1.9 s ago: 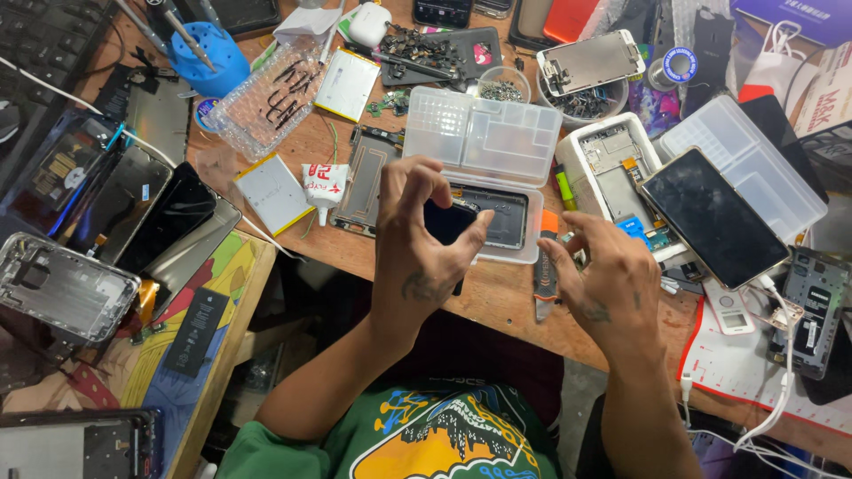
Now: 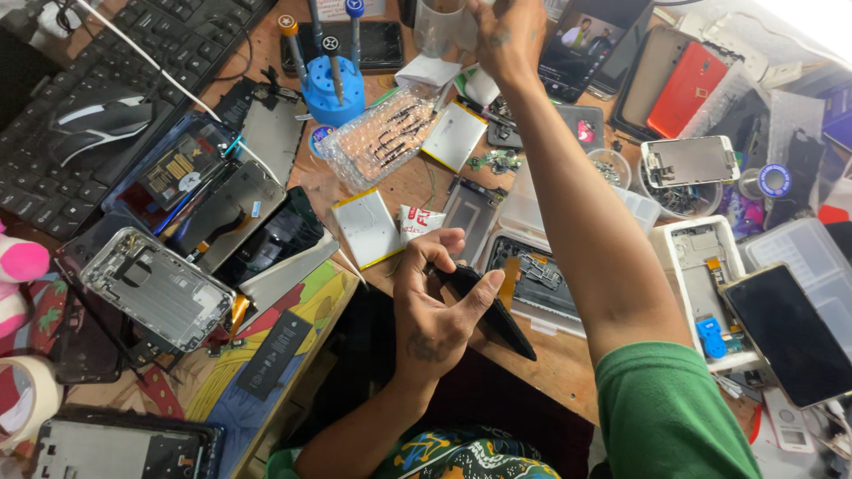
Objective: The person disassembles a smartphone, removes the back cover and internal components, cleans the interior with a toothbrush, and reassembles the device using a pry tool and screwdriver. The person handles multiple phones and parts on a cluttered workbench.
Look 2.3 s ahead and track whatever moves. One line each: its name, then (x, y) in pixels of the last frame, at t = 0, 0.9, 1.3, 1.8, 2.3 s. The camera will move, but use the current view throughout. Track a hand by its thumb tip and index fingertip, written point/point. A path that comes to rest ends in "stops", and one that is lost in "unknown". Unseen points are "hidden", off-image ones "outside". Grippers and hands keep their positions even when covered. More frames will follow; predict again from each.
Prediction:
black phone screen panel: (487, 309) (553, 332) (555, 335) (541, 335) (530, 330)
small plastic squeeze bottle with yellow nozzle: (470, 24) (604, 378) (599, 375) (622, 375) (607, 378)
left hand: (497, 277)/(454, 270) (592, 309)/(550, 292) (596, 293)/(557, 271) (577, 278)/(528, 271) (553, 263)/(506, 264)
right hand: outside (608, 385)/(628, 358) (576, 383)/(615, 353) (595, 391)/(638, 342) (580, 388)/(602, 337)

